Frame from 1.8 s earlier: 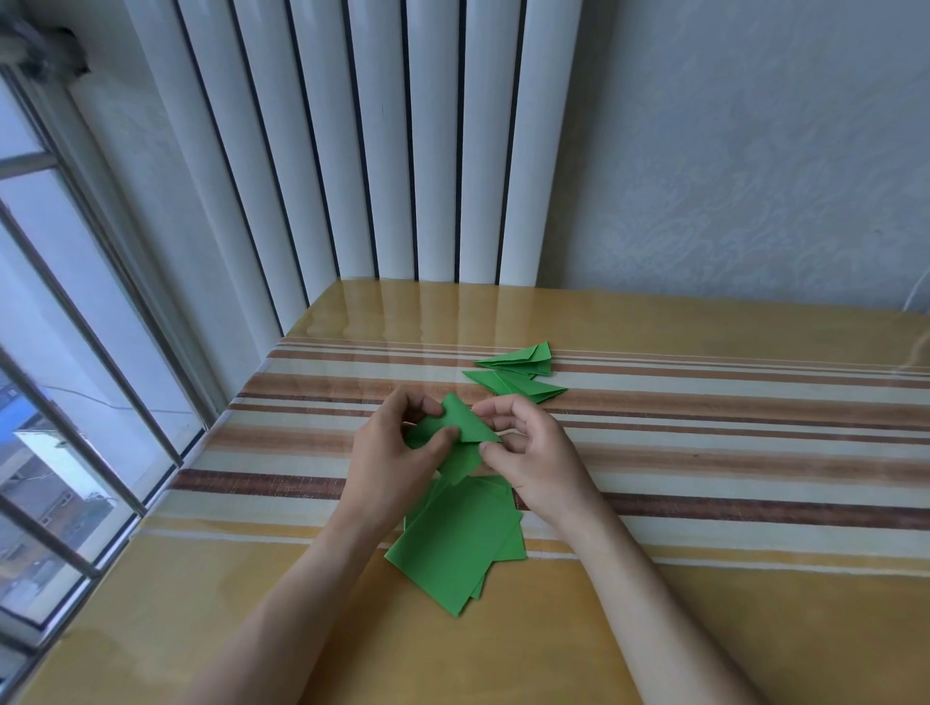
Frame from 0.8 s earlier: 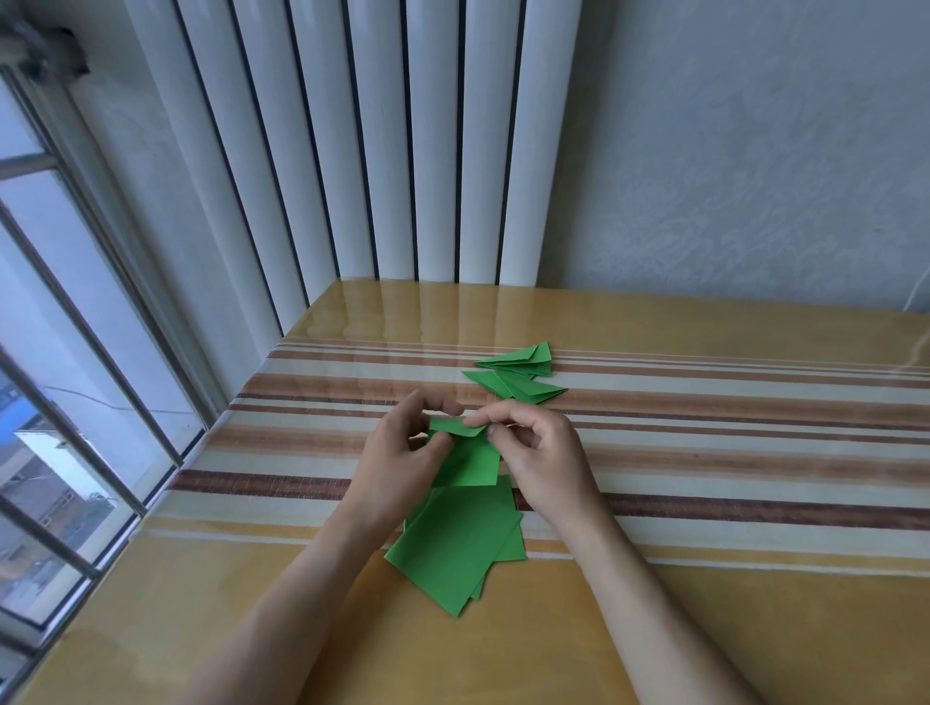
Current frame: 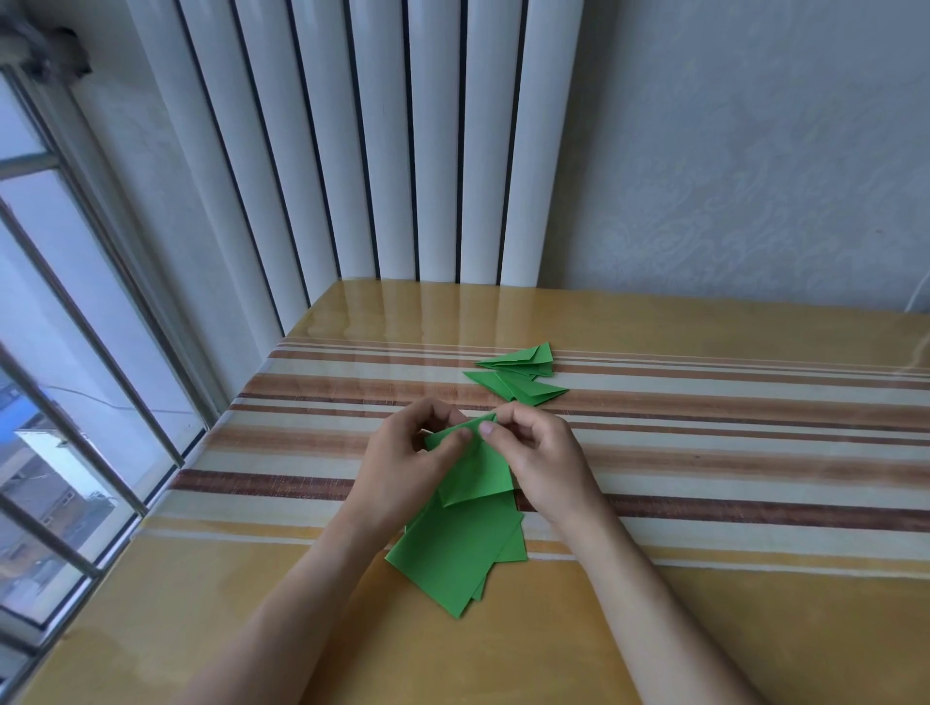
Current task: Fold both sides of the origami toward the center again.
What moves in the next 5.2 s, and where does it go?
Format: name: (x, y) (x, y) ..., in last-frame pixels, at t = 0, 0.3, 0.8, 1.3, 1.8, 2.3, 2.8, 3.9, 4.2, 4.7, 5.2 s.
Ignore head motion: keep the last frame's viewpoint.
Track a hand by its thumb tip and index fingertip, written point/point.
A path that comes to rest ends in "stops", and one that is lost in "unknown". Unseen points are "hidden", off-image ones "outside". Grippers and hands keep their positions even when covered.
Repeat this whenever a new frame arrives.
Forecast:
folded green origami piece: (474, 462) (485, 469) (470, 459) (470, 440) (478, 445) (483, 462) (484, 459) (475, 463) (476, 463) (459, 437) (455, 435)
left hand: (468, 430)/(466, 430) (476, 436)/(471, 453) (465, 424)/(471, 445) (458, 426)/(455, 419) (453, 425)/(454, 433) (456, 431)/(464, 439) (461, 434)/(464, 436) (452, 421)/(455, 442) (463, 428)/(457, 453) (435, 409)/(436, 430) (428, 407)/(430, 428)
right hand: (481, 422)/(482, 440) (497, 406)/(501, 447) (481, 420)/(475, 427) (479, 421)/(471, 431) (475, 429)/(478, 445) (469, 430)/(460, 447) (464, 448)/(474, 462) (472, 433)/(476, 451) (475, 434)/(479, 451) (491, 420)/(489, 439) (498, 417)/(493, 439)

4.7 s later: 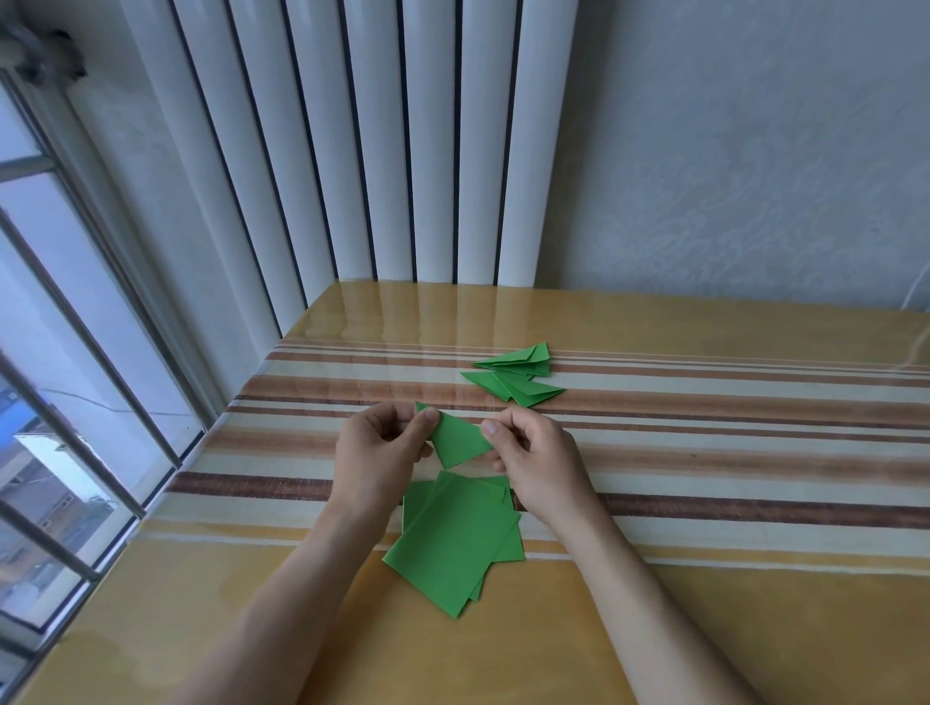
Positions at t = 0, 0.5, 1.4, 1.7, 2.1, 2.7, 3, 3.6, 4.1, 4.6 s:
folded green origami piece: (456, 438) (452, 435) (454, 437) (470, 467) (459, 463) (446, 473) (448, 472) (450, 470) (444, 454) (447, 447)
left hand: (432, 409)/(433, 430) (425, 408)/(427, 429) (433, 418)/(448, 435) (464, 438)/(480, 445) (460, 426)/(463, 433) (457, 436)/(455, 443) (457, 439)/(459, 447) (447, 434)/(456, 439) (437, 427)/(444, 434) (436, 423)/(442, 436)
right hand: (488, 420)/(486, 439) (495, 417)/(490, 439) (479, 434)/(484, 454) (479, 415)/(478, 426) (491, 423)/(490, 434) (477, 432)/(475, 443) (469, 436)/(469, 443) (467, 438)/(472, 447) (479, 431)/(478, 441) (492, 421)/(490, 429)

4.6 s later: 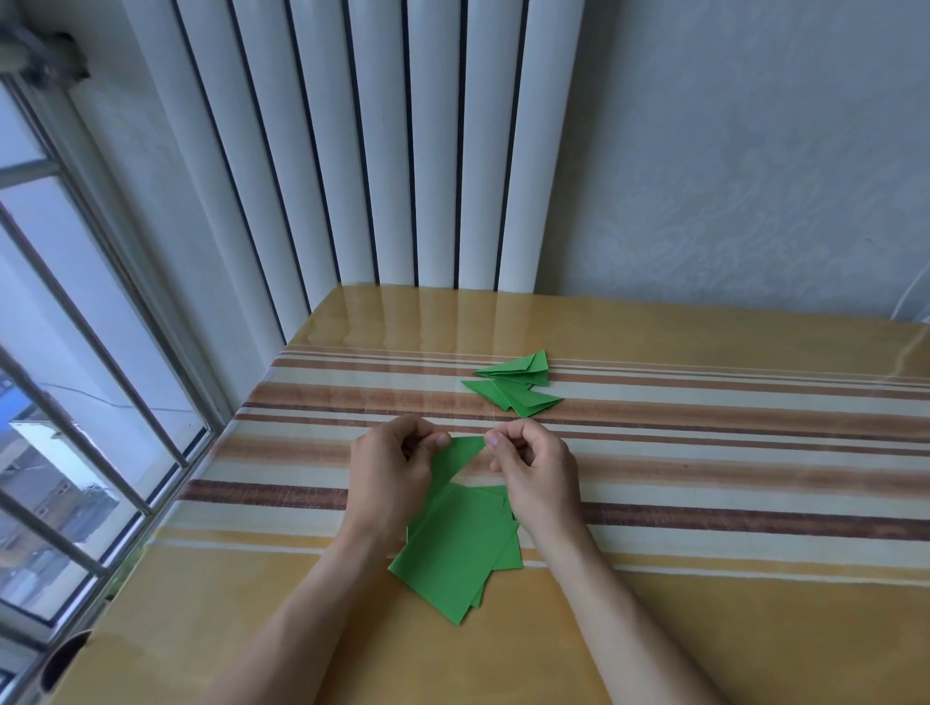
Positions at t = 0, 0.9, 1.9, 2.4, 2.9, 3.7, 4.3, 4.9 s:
folded green origami piece: (449, 458) (453, 462) (479, 447) (463, 477) (460, 475) (451, 458) (439, 439) (450, 458)
left hand: (439, 435)/(445, 448) (445, 438)/(451, 449) (455, 450)/(467, 459) (454, 441)/(455, 444) (449, 428)/(443, 453) (451, 425)/(435, 450) (446, 428)/(448, 436) (456, 432)/(452, 455)
right hand: (492, 433)/(490, 441) (473, 441)/(475, 449) (482, 431)/(478, 444) (461, 447)/(461, 465) (466, 445)/(475, 470) (473, 442)/(475, 464) (478, 435)/(478, 463) (470, 446)/(475, 469)

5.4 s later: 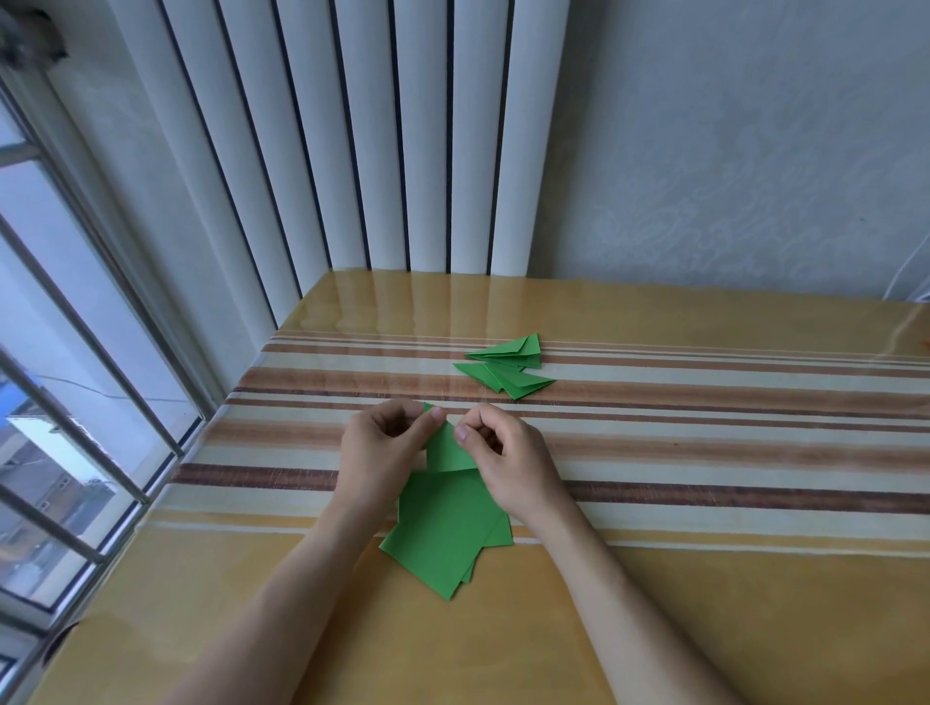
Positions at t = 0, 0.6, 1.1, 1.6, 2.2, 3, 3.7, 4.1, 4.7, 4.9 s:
folded green origami piece: (446, 446) (431, 430) (437, 420) (432, 433) (429, 432) (454, 451) (435, 418) (419, 410) (422, 408) (445, 397)
left hand: (444, 411)/(439, 430) (416, 397)/(415, 411) (427, 403)/(430, 411) (439, 408)/(437, 422) (422, 397)/(424, 426) (455, 421)/(454, 430) (448, 414)/(443, 426) (432, 408)/(428, 425) (435, 412)/(434, 424) (426, 408)/(426, 415)
right hand: (458, 427)/(464, 445) (466, 425)/(467, 441) (453, 438)/(460, 456) (463, 421)/(464, 433) (461, 423)/(464, 436) (457, 421)/(462, 438) (462, 427)/(463, 441) (462, 431)/(463, 445) (461, 426)/(466, 450) (489, 406)/(486, 431)

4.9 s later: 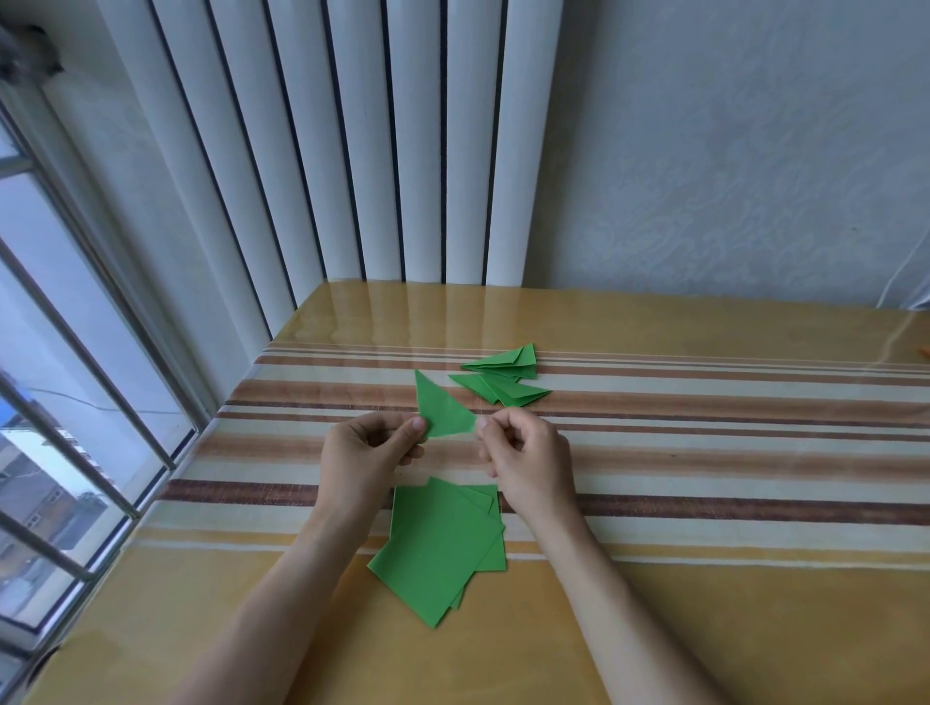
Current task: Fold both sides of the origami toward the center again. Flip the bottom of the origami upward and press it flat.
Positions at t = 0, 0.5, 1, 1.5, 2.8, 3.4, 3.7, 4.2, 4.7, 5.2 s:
folded green origami piece: (439, 410) (507, 388) stops
green paper sheet: (434, 551) (434, 551) (434, 551) (444, 489) (449, 459) (441, 470) (438, 454) (430, 453) (433, 477) (429, 479)
left hand: (420, 421)/(420, 428) (439, 442)/(440, 448) (412, 419)/(426, 431) (457, 478)/(452, 437) (461, 481)/(447, 400) (432, 429)/(436, 442) (416, 421)/(427, 424) (424, 404)/(441, 430) (445, 439)/(440, 456) (440, 433)/(438, 444)
right hand: (484, 418)/(481, 444) (534, 414)/(521, 401) (437, 472)/(450, 457) (444, 474)/(459, 429) (456, 447)/(468, 442) (467, 430)/(465, 426) (461, 438)/(474, 428) (438, 456)/(444, 439) (466, 442)/(452, 437) (454, 443)/(455, 453)

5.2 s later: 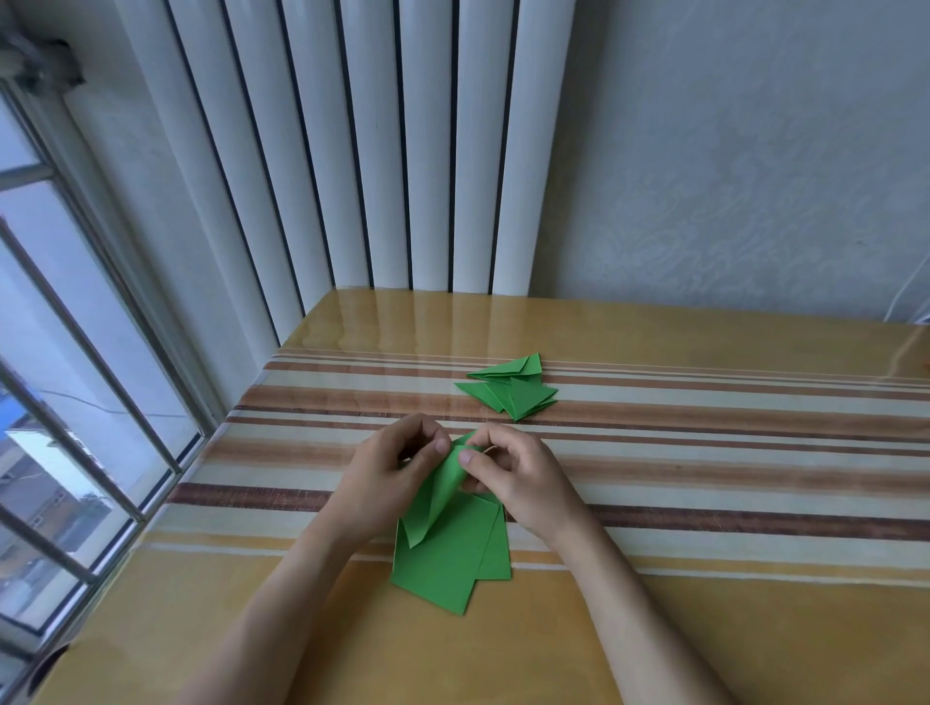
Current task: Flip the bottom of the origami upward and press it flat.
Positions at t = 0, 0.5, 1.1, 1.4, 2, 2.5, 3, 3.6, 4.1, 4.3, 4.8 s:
green paper sheet: (436, 487) (445, 485) (444, 471) stops
left hand: (447, 441)/(445, 452) (457, 460)/(457, 449) (444, 445)/(449, 436) (444, 447)/(451, 435) (442, 449)/(456, 435) (442, 451)/(446, 438) (441, 451)/(447, 437) (452, 455)/(451, 441) (443, 446)/(446, 429) (444, 448)/(444, 423) (446, 447)/(447, 435)
right hand: (461, 451)/(461, 461) (464, 455)/(470, 472) (454, 448)/(459, 440) (456, 448)/(456, 448) (473, 437)/(468, 449) (479, 433)/(468, 441) (477, 436)/(473, 448) (487, 427)/(483, 436) (472, 442)/(469, 447) stops

